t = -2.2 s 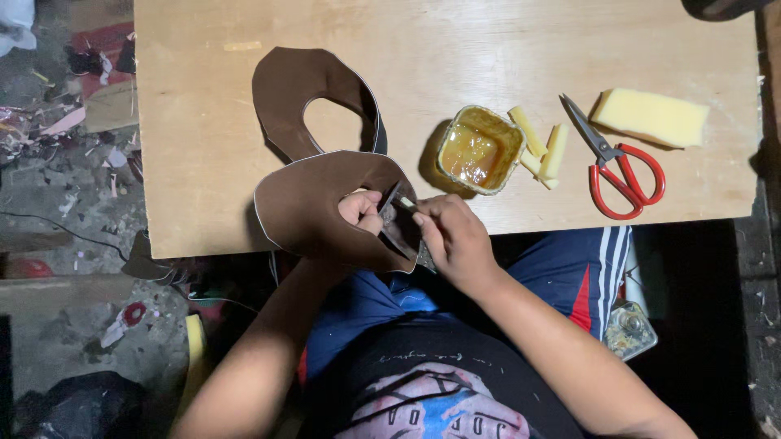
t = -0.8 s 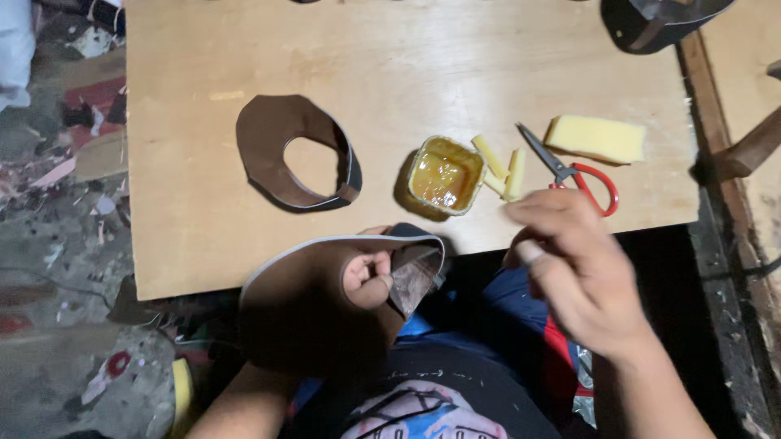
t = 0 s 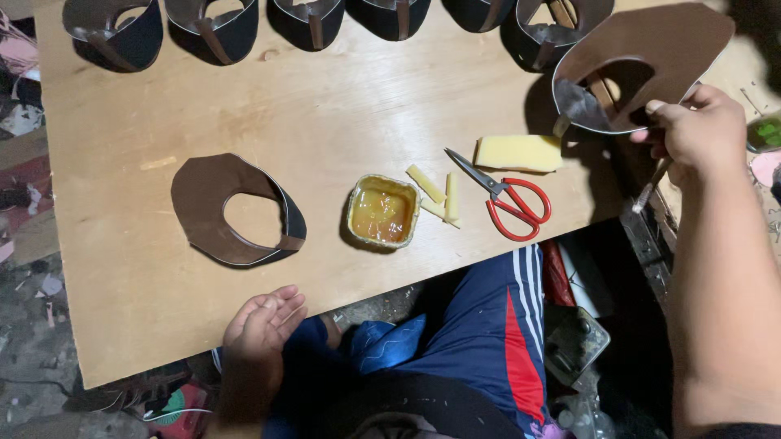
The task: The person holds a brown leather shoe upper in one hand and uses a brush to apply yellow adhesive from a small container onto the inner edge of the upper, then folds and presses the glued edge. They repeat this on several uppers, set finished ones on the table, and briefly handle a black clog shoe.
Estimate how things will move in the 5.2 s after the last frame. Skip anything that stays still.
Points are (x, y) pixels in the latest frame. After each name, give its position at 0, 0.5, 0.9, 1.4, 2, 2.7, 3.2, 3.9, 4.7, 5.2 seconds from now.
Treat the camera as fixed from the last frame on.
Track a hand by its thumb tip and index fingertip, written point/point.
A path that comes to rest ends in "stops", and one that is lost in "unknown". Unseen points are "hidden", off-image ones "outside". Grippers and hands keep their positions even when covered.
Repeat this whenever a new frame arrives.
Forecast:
brown and black leather shoe upper: (641, 63) (571, 100) stops
brown and black leather shoe upper: (236, 210) (236, 210) (218, 208) (257, 275) (265, 370) (257, 326) (254, 329) (268, 332) (269, 322) (262, 315)
red-handled glue brush: (653, 185) (604, 207) (436, 278) (401, 273) (401, 274) (409, 206) (429, 200) (378, 296) (360, 287) (397, 209)
left hand: (270, 299)/(284, 296) (243, 266)/(246, 267) (257, 259)/(223, 238) (290, 325)/(288, 315) (351, 310)/(350, 288) (310, 290)/(305, 254) (310, 294)/(307, 249) (325, 292)/(318, 245) (323, 303)/(327, 253) (315, 301)/(334, 260)
right hand: (652, 99)/(653, 96) (626, 178)/(618, 148) (410, 289)/(399, 266) (375, 280)/(370, 274) (376, 279)/(373, 287) (402, 219)/(404, 199) (428, 216)/(426, 197) (388, 299)/(382, 289) (368, 293)/(363, 281) (389, 215)/(390, 201)

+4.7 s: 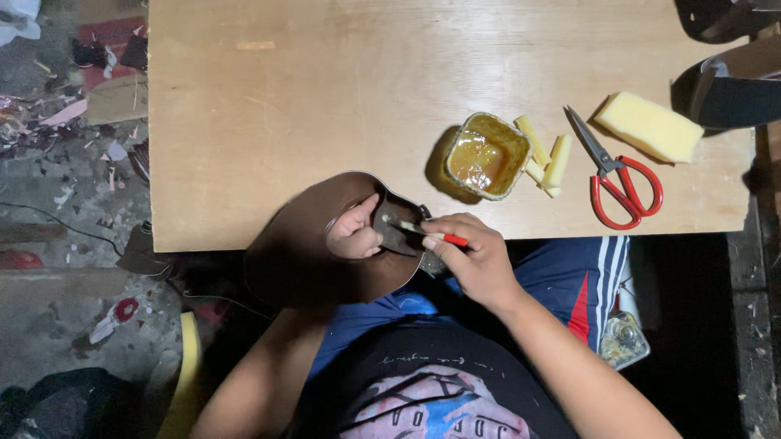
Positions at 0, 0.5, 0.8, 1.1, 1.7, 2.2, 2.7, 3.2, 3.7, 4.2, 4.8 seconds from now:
brown and black leather shoe upper: (330, 241) (331, 231) (327, 230) (326, 231) (326, 231) (329, 238) (332, 243) (330, 257) (323, 259) (319, 250) (329, 257)
red-handled glue brush: (427, 232) (495, 161) (530, 178) (419, 209) (409, 215) (424, 217) (418, 238) (424, 247) (443, 244) (520, 183) (445, 231)
left hand: (380, 238)/(393, 190) (377, 233)/(405, 198) (378, 225)/(399, 200) (380, 223)/(405, 199) (371, 227)/(394, 202) (373, 235)/(403, 199) (376, 242)/(404, 201) (371, 230)/(373, 222) (364, 225)/(366, 222) (360, 223)/(366, 222) (379, 225)/(392, 206)
right hand: (434, 240)/(431, 227) (485, 165)/(491, 151) (525, 189)/(530, 171) (421, 224)/(419, 208) (407, 228)/(407, 213) (424, 222)/(421, 213) (418, 252)/(417, 236) (427, 262)/(425, 247) (454, 255)/(451, 243) (512, 191)/(523, 182) (447, 246)/(447, 231)

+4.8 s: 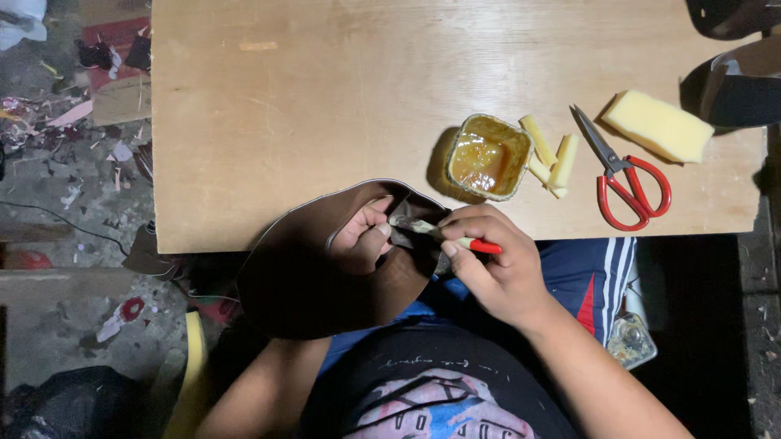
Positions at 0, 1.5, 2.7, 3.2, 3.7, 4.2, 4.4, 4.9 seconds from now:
brown and black leather shoe upper: (332, 260) (352, 307) (355, 242) (341, 224) (343, 241) (352, 223) (361, 199) (356, 177)
red-handled glue brush: (449, 235) (469, 246) (500, 162) (474, 233) (409, 232) (420, 244) (519, 174) (481, 222)
left hand: (383, 227)/(395, 208) (403, 276)/(407, 243) (380, 220)/(385, 185) (376, 180)/(387, 155) (376, 219)/(373, 198) (371, 195)/(379, 177) (370, 189)/(373, 186) (365, 178)/(368, 183)
right hand: (452, 250)/(451, 235) (467, 249)/(471, 242) (492, 172)/(503, 156) (471, 246)/(472, 227) (404, 249)/(399, 233) (421, 261)/(425, 245) (502, 179)/(517, 172) (490, 231)/(489, 219)

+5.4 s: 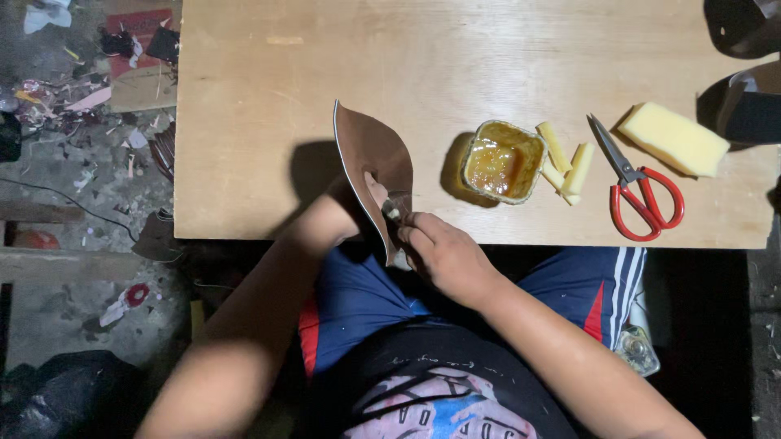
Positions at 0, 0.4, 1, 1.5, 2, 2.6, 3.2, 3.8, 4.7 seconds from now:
brown and black leather shoe upper: (376, 177) (373, 185) (380, 196) (390, 201) (375, 208) (348, 232) (368, 250) (379, 244) (388, 233)
red-handled glue brush: (409, 227) (411, 226) (418, 225) (432, 243) (419, 247) (417, 221) (440, 233) (435, 228) (451, 240)
left hand: (389, 198)/(385, 201) (383, 195)/(379, 201) (390, 203)/(391, 202) (396, 204)/(400, 196) (387, 207)/(393, 189) (380, 230)/(382, 192) (392, 224)/(411, 192) (405, 223)/(417, 194) (397, 220)/(402, 192)
right hand: (412, 258)/(403, 235) (410, 249)/(408, 232) (418, 250)/(421, 237) (429, 256)/(434, 244) (417, 262)/(415, 250) (417, 250)/(416, 235) (442, 242)/(445, 239) (441, 239)/(448, 238) (460, 255)/(464, 245)

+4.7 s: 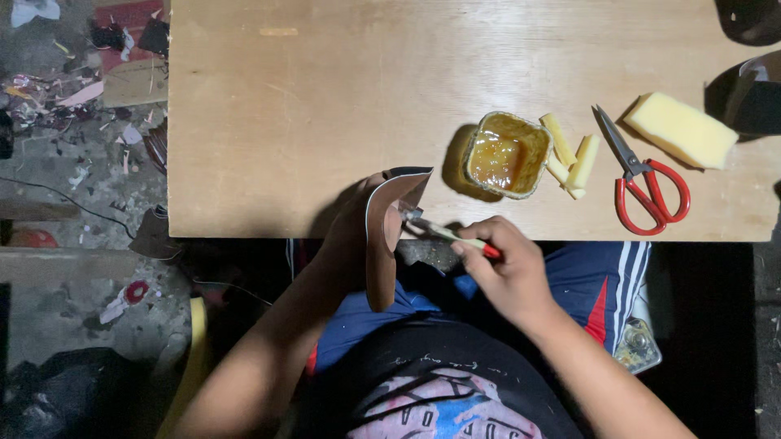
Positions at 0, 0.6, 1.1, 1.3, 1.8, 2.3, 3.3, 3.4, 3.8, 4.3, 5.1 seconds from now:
brown and black leather shoe upper: (388, 229) (379, 223) (380, 228) (383, 229) (372, 222) (356, 211) (333, 251) (339, 266) (327, 242) (335, 248) (346, 256)
red-handled glue brush: (453, 235) (568, 155) (432, 259) (432, 237) (444, 261) (433, 233) (454, 258) (451, 255) (498, 267) (488, 252) (485, 235)
left hand: (397, 215)/(402, 187) (406, 210)/(410, 193) (406, 211)/(409, 199) (405, 211)/(407, 202) (399, 207)/(402, 206) (380, 199)/(389, 207) (390, 217)/(409, 204) (388, 229)/(406, 217) (377, 213)/(397, 206) (385, 222)/(399, 219) (393, 225)/(406, 224)
right hand: (461, 251)/(466, 240) (564, 173)/(573, 161) (425, 267)/(427, 250) (429, 250)/(432, 235) (438, 268)/(446, 257) (441, 269)/(434, 244) (464, 288)/(459, 267) (458, 290)/(452, 264) (497, 277)/(501, 260) (485, 261)/(490, 245) (479, 234)/(481, 223)

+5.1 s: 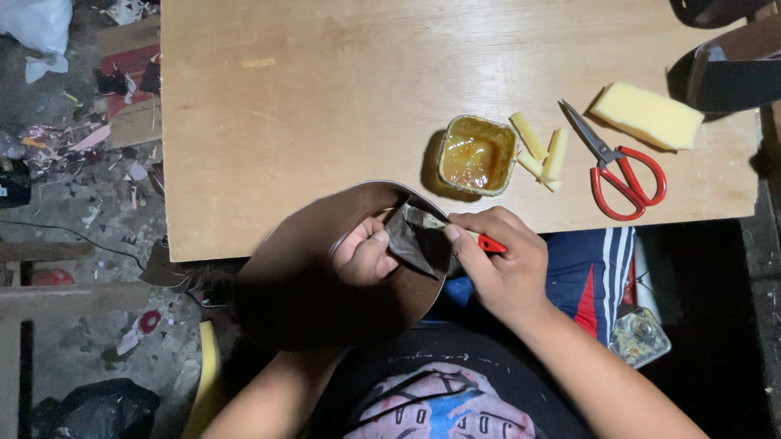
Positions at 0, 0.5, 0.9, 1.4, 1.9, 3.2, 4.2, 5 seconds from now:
brown and black leather shoe upper: (337, 266) (339, 261) (337, 258) (334, 254) (338, 265) outside outside outside
red-handled glue brush: (461, 233) (451, 248) (424, 253) (437, 270) (529, 250) (668, 116) (545, 210) (534, 210)
left hand: (379, 233)/(393, 231) (383, 228)/(397, 224) (375, 218)/(393, 211) (389, 233)/(390, 223) (389, 235)/(404, 229) (326, 208)/(333, 208) (319, 186)/(334, 197) (317, 192)/(329, 202)
right hand: (456, 233)/(457, 222) (440, 262)/(441, 240) (428, 285)/(423, 262) (431, 292)/(429, 267) (550, 241)/(535, 243) (688, 42)/(674, 49) (542, 226)/(544, 205) (529, 227)/(532, 205)

